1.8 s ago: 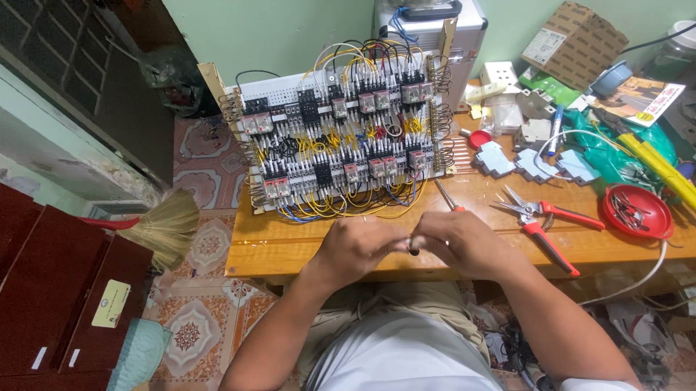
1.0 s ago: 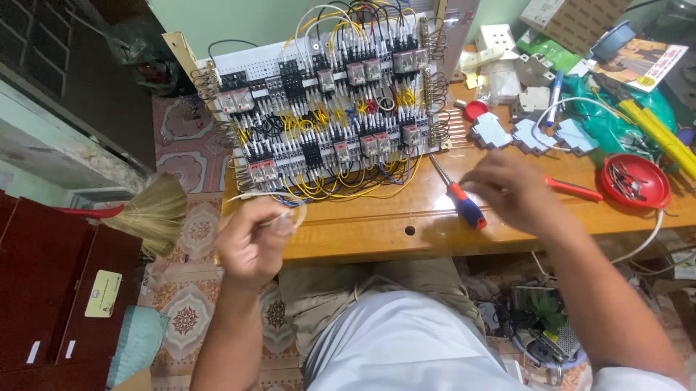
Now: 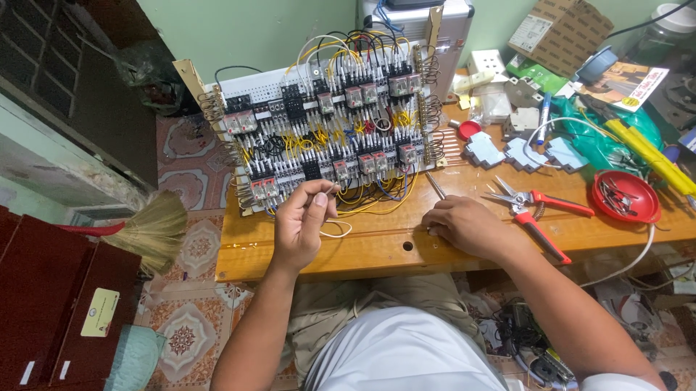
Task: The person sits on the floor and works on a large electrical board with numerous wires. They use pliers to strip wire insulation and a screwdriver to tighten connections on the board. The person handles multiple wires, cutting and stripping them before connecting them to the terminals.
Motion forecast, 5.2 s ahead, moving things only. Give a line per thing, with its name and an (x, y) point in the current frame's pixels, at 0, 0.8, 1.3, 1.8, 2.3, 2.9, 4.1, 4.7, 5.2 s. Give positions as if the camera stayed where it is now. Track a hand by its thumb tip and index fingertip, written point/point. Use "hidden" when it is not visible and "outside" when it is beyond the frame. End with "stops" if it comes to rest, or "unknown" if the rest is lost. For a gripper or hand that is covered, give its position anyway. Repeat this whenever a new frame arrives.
short white wire: (348, 228) (357, 229) (345, 235) (352, 235) (330, 221) (327, 225) (291, 325) (141, 334) (145, 334)
red-handled snips: (524, 205) (531, 205) (533, 207) (423, 222) (298, 252) (317, 237) (240, 258) (250, 258) (272, 244)
left hand: (322, 195)/(338, 188) (327, 211)/(339, 208) (304, 215)/(317, 208) (324, 214)/(336, 208) (319, 216)/(330, 210) (313, 206)/(319, 210) (219, 286)/(233, 282) (52, 330)/(48, 306) (64, 333)/(66, 326)
right hand: (428, 231)/(430, 226) (521, 237)/(533, 192) (531, 224)/(537, 179) (467, 230)/(418, 188) (355, 233)/(333, 193) (346, 227)/(322, 189) (273, 260)/(226, 195) (246, 265)/(239, 252) (280, 261)/(252, 236)

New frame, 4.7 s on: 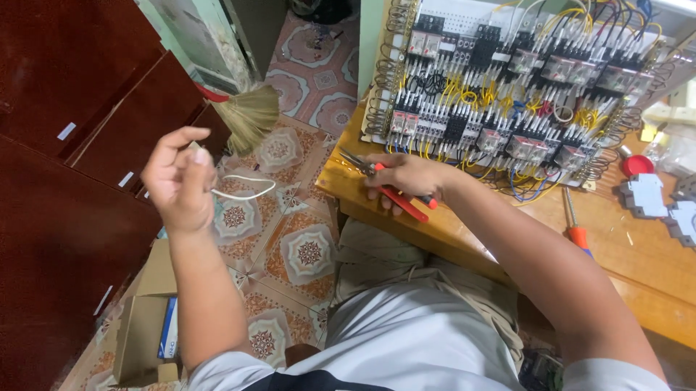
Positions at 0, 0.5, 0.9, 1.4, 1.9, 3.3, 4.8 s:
short white wire: (259, 194) (255, 197) (369, 148) (567, 144) (596, 153) (579, 136) (572, 143)
red-handled snips: (381, 179) (419, 174) outside outside outside stops
left hand: (203, 153)/(205, 131) (204, 160)/(205, 156) (322, 100)/(327, 101) (605, 78)/(602, 79) (624, 84)/(627, 90) (574, 94)/(580, 99) (590, 107)/(601, 103)
right hand: (363, 183)/(354, 169) (400, 196)/(379, 160) (579, 232)/(578, 182) (628, 278)/(655, 249) (693, 251)/outside (652, 157)/(648, 152) (608, 110)/(617, 93)

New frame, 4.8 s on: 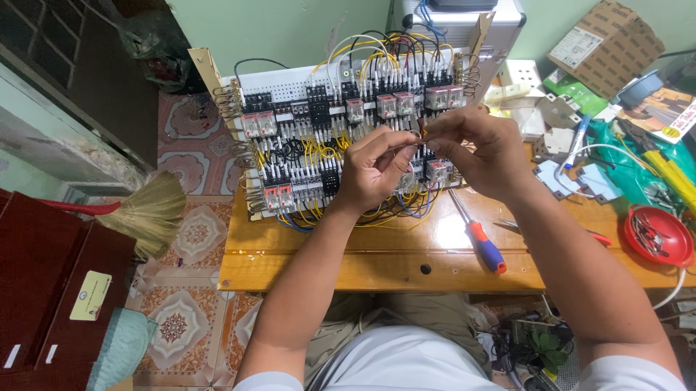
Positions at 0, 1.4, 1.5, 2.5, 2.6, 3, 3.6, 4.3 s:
short white wire: (413, 179) (414, 176) (413, 176) (415, 180) (416, 180) (416, 181) (418, 164) (401, 156)
left hand: (412, 145)/(418, 140) (420, 148)/(427, 143) (420, 149)/(427, 143) (418, 151)/(424, 147) (419, 152)/(426, 147) (419, 151)/(426, 148) (418, 153)/(425, 149) (412, 155)/(416, 156)
right hand: (429, 141)/(426, 127) (434, 138)/(433, 132) (434, 137)/(433, 131) (432, 142)/(430, 131) (432, 144)/(431, 132) (432, 145)/(433, 134) (430, 144)/(431, 135) (426, 160)/(420, 143)

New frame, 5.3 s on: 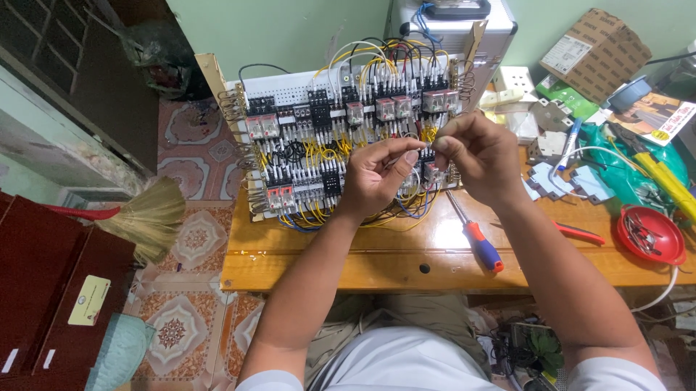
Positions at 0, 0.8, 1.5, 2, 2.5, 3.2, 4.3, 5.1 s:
short white wire: (415, 185) (414, 187) (414, 188) (416, 189) (420, 191) (419, 190) (419, 191) (436, 196)
small metal crimp terminal: (430, 144) (423, 149) (425, 152) (427, 153) (426, 153) (429, 163) (434, 166) (428, 157)
left hand: (414, 155)/(422, 147) (413, 155)/(423, 150) (415, 156)/(426, 153) (415, 159)/(427, 156) (415, 155)/(426, 151) (424, 165)/(430, 158) (427, 168)/(432, 160) (433, 173)/(447, 147)
right hand: (438, 139)/(438, 136) (431, 144)/(429, 143) (431, 144)/(430, 149) (432, 149)/(431, 154) (433, 150)/(431, 151) (435, 158)/(434, 163) (438, 156)/(440, 169) (433, 160)/(448, 136)

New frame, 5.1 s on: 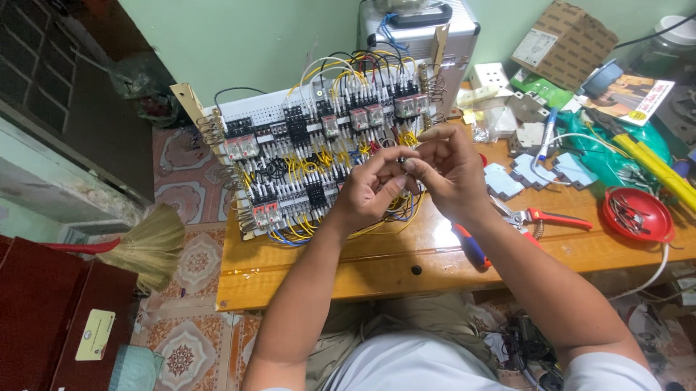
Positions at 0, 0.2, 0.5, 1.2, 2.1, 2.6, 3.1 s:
yellow-handled crimping tool: (646, 160) (646, 160) (646, 160) (657, 161) (668, 182) (486, 153) (465, 157)
small metal crimp terminal: (401, 161) (407, 168) (408, 159) (404, 157) (377, 138) (389, 143) hidden
left hand: (408, 175)/(418, 150) (410, 183)/(423, 163) (397, 170)/(408, 152) (397, 169)/(404, 155) (369, 150)/(374, 134) (380, 159)/(383, 145) (387, 166)/(395, 153)
right hand: (407, 163)/(419, 139) (410, 173)/(429, 144) (499, 199)/(503, 185) (673, 193)/(682, 165) (673, 137)/(665, 163) (518, 187)/(497, 131) (501, 185)/(475, 131)

